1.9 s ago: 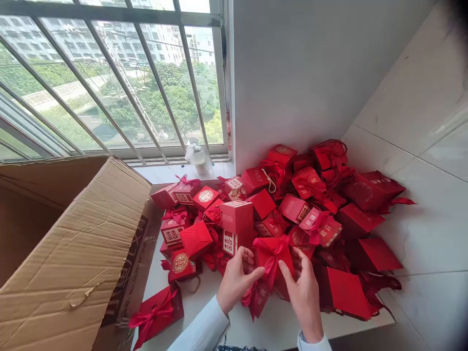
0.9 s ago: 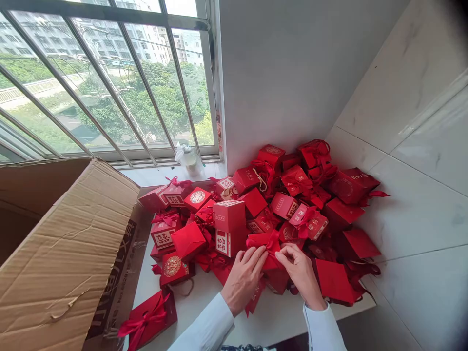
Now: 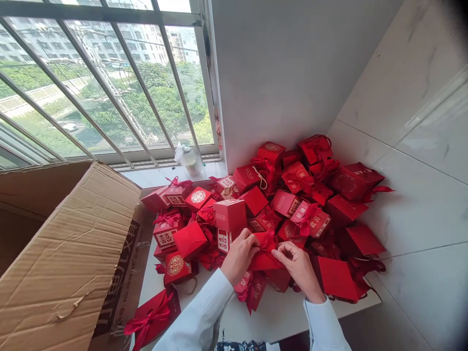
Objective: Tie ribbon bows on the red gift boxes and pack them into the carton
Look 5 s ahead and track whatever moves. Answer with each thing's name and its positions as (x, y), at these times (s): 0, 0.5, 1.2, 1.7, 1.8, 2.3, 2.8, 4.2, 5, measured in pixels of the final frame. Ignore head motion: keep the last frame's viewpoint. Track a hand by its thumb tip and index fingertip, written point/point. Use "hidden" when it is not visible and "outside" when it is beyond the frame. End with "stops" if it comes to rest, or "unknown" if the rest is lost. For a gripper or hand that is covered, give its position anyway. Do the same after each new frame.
left hand: (257, 247)/(260, 250) (258, 247)/(263, 250) (259, 246)/(265, 252) (260, 246)/(264, 251) (260, 246)/(265, 251) (260, 248)/(264, 254) (261, 248)/(265, 254) (258, 263)/(252, 265) (260, 256)/(251, 233)
right hand: (273, 250)/(279, 260) (279, 256)/(284, 268) (275, 254)/(277, 263) (271, 259)/(275, 250) (269, 259)/(272, 248) (275, 262)/(282, 261) (283, 263)/(286, 260) (268, 256)/(266, 253) (269, 269)/(276, 242)

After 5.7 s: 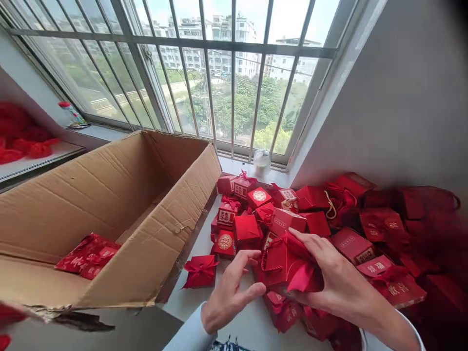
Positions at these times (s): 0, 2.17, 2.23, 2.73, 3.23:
red gift box with ribbon bow: (287, 265) (158, 251) (158, 251) (158, 251) hidden
left hand: (269, 288)/(266, 255) (44, 245)/(59, 240) (45, 247)/(61, 243) unknown

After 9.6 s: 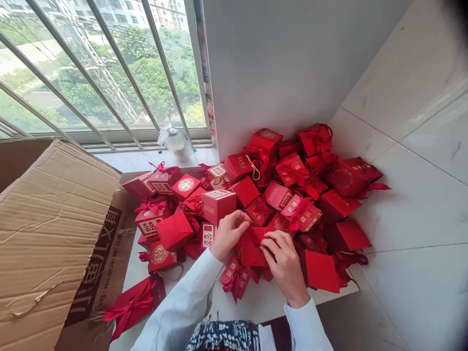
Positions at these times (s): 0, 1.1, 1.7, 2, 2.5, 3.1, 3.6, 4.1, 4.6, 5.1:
left hand: (252, 223)/(251, 226) (250, 240)/(256, 243) (259, 266)/(259, 268) (253, 229)/(250, 218) (250, 226)/(252, 227) (267, 246)/(268, 245) (260, 250)/(270, 253) (256, 251)/(256, 250) (259, 254)/(256, 245) (263, 251)/(268, 250)
right hand: (265, 246)/(260, 246) (259, 232)/(256, 230) (265, 227)/(260, 224) (267, 251)/(262, 238) (263, 251)/(257, 247) (284, 259)/(278, 253) (284, 243)/(283, 237) (285, 246)/(282, 242) (284, 245)/(283, 241) (285, 242)/(284, 239)

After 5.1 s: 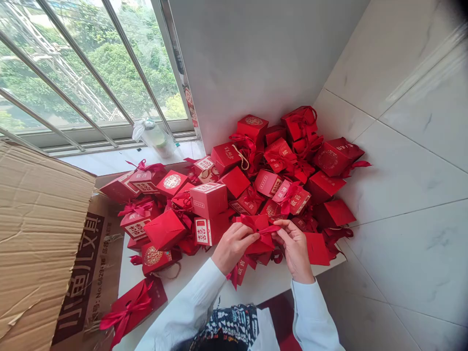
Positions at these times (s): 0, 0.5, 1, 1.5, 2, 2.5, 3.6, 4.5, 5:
red gift box with ribbon bow: (258, 235) (258, 235) (257, 235) (257, 234) (255, 234) (255, 234) (251, 235) stops
left hand: (256, 239)/(261, 237) (254, 239)/(262, 237) (256, 237)/(260, 233) (253, 236)/(259, 233) (237, 224)/(239, 213) (247, 220)/(245, 218) (246, 228)/(237, 238) (237, 240)/(233, 238) (246, 225)/(243, 232)
right hand: (277, 227)/(276, 225) (279, 230)/(283, 218) (268, 242)/(261, 238) (277, 253)/(265, 247) (287, 231)/(285, 223) (268, 230)/(270, 235) (259, 228)/(264, 226) (262, 226)/(257, 224) (262, 230)/(256, 231)

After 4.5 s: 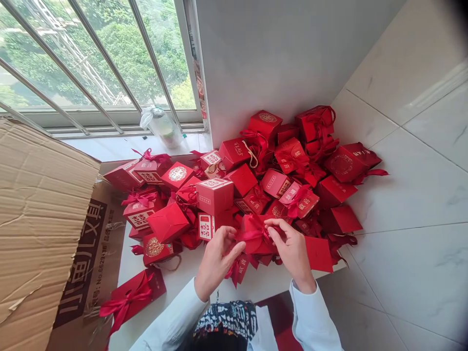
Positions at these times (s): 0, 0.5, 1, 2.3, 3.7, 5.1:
left hand: (244, 241)/(239, 237) (254, 225)/(250, 232) (251, 226)/(250, 230) (259, 224)/(263, 214) (254, 228)/(255, 220) (253, 228)/(246, 238)
right hand: (270, 228)/(265, 225) (270, 232)/(263, 232) (273, 230)/(269, 233) (276, 227)/(271, 225) (269, 238)/(266, 231) (263, 224)/(266, 229)

